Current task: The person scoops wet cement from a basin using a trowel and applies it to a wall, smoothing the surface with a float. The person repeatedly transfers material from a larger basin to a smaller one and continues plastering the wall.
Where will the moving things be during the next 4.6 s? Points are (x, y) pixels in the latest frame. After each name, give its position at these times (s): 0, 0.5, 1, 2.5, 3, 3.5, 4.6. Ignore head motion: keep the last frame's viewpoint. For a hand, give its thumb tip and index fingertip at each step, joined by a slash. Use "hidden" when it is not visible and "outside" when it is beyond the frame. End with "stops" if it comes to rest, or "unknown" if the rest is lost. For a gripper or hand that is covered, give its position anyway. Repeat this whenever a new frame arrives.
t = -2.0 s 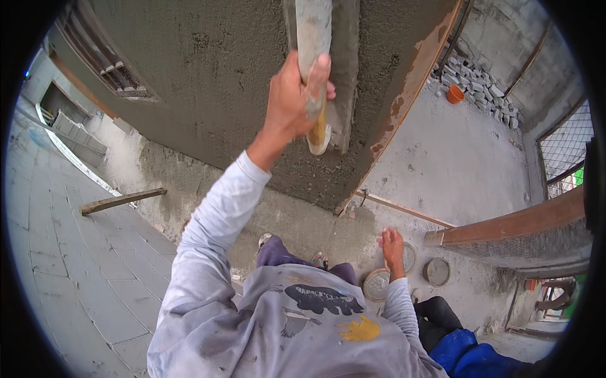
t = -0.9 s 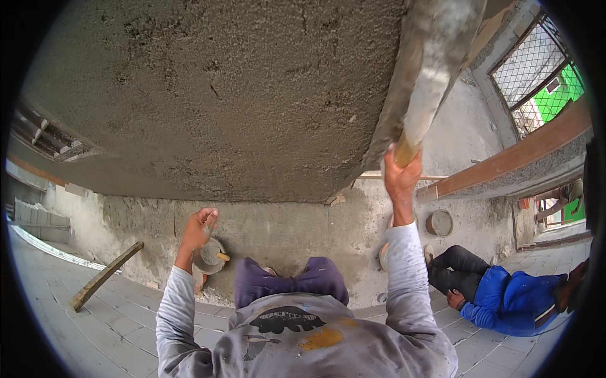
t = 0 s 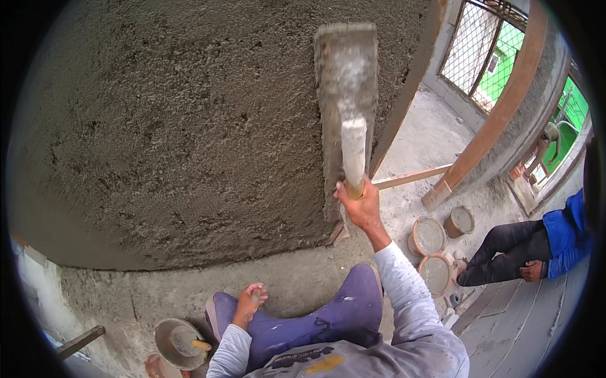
long plastering float with wooden handle: (350, 128) (336, 86) outside (71, 22) (73, 108) hidden (62, 196)
left hand: (259, 287)/(261, 287) (250, 287)/(253, 287) (252, 285)/(253, 282) (251, 316)/(244, 306) (258, 348)/(248, 339) (237, 371)/(237, 366) (156, 323)/(154, 318)
right hand: (337, 186)/(343, 175) (329, 150)/(331, 143) unknown

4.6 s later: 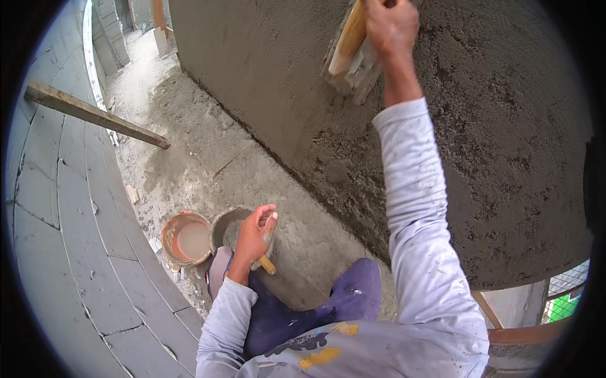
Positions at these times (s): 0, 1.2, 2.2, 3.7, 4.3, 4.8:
long plastering float with wooden handle: (356, 43) (359, 180) (471, 209) (495, 265) (470, 242) (416, 241)
left hand: (276, 216)/(273, 208) (303, 251)/(300, 239) (294, 249)/(291, 237) (305, 249)/(301, 239) (307, 251)/(304, 241) (304, 258)/(302, 245)
right hand: outside (343, 208)/(353, 201) (443, 232)/(445, 223) (467, 282)/(470, 277) (441, 265)/(447, 262) (395, 262)/(403, 258)

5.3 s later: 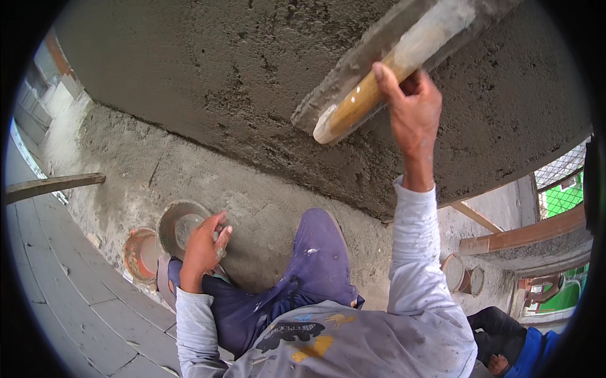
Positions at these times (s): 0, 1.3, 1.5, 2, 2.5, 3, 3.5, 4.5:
long plastering float with wooden handle: (396, 61) (293, 127) (342, 136) (362, 105) (248, 132) (355, 172) (503, 124) hidden
left hand: (231, 230)/(225, 215) (234, 236)/(229, 221) (240, 232)/(236, 217) (246, 233)/(241, 218) (239, 247)/(234, 233) (266, 233)/(262, 219) (269, 222)/(262, 207) (212, 254)/(209, 242)
right hand: (367, 76)/(379, 70) (261, 156)/(272, 154) (305, 167)/(315, 163) (326, 136)/(337, 128) (227, 147)/(235, 149) (325, 189)/(333, 185) (488, 160)/(487, 156) unknown

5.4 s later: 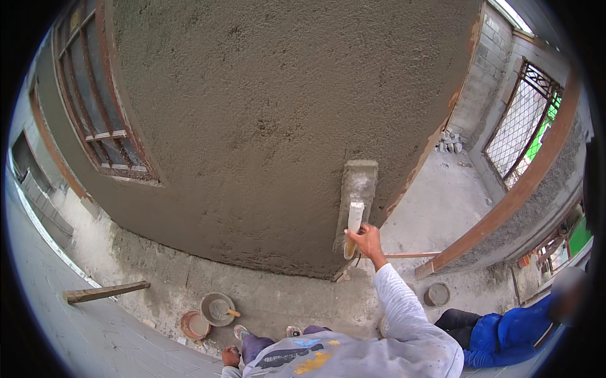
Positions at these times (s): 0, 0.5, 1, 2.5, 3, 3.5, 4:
long plastering float with wooden handle: (357, 206) (326, 232) (297, 253) (164, 311) stops
grey cement-coated bucket: (218, 309) (218, 309) (218, 309) (215, 307) (227, 302) (245, 298) (256, 297)
trowel with yellow wooden handle: (227, 311) (227, 311) (227, 311) (223, 308) (285, 302) (275, 293) (280, 291)
left hand: (236, 344)/(237, 346) (246, 335)/(247, 335) (245, 363)/(246, 363) (221, 327)/(221, 329) (227, 324)/(225, 322) (243, 315)/(236, 311) (252, 312)/(244, 305)

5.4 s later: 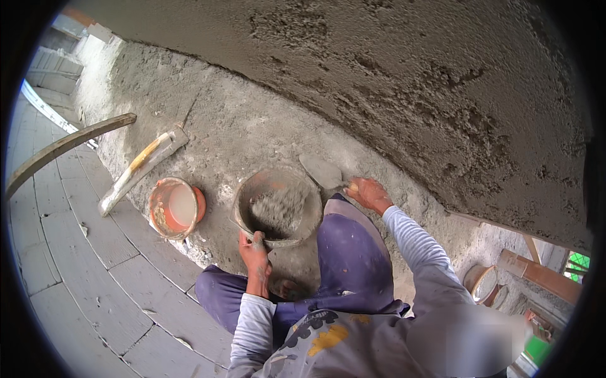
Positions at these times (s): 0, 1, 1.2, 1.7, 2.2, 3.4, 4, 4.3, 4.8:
grey cement-coated bucket: (277, 205) (222, 259) (222, 259) (222, 259) (222, 259) (222, 259) (222, 259) (222, 259) (223, 245)
trowel with yellow wooden handle: (331, 179) (157, 295) (169, 309) (169, 309) (169, 309) (169, 309) (169, 309) (169, 309) (163, 304)
orange water bucket: (176, 208) (179, 203) (168, 210) (171, 224) (183, 226) (197, 190) (167, 196) (179, 206) (179, 206)
left hand: (261, 234)/(252, 221) (196, 217)/(194, 213) (190, 226)/(184, 221) (194, 246)/(185, 239) (207, 248)/(197, 241) (242, 193)/(248, 186) (224, 226)/(213, 226) (250, 237)/(250, 239) (259, 230)/(258, 224)
right hand: (343, 189)/(349, 181) (265, 214)/(270, 200) (232, 204)/(240, 202) (228, 202)/(226, 204) (240, 190)/(239, 191) (237, 198)/(234, 192) (193, 192)/(195, 188) (217, 188)/(225, 184) (280, 198)/(279, 189)

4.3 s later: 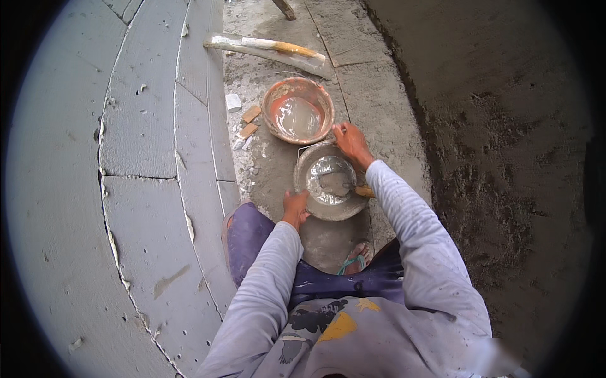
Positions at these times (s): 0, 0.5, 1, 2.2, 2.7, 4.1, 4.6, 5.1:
grey cement-coated bucket: (330, 181) (359, 179) (384, 188) hidden hidden hidden hidden hidden
trowel with yellow wooden handle: (347, 187) (365, 174) (368, 194) hidden hidden hidden hidden hidden
left hand: (308, 190)/(297, 190) (326, 191)/(323, 186) (332, 201)/(329, 188) (450, 321)/(447, 283) (477, 318)/(470, 279) (474, 321)/(482, 279) (464, 328)/(474, 295) (441, 370)/(458, 324)
right hand: (332, 132)/(336, 135) (377, 186)/(380, 179) (369, 210)/(374, 208) (507, 328)/(500, 319) (534, 323)/(538, 299) (544, 329)/(523, 339) (491, 365)/(501, 343) (489, 377)/(488, 363)

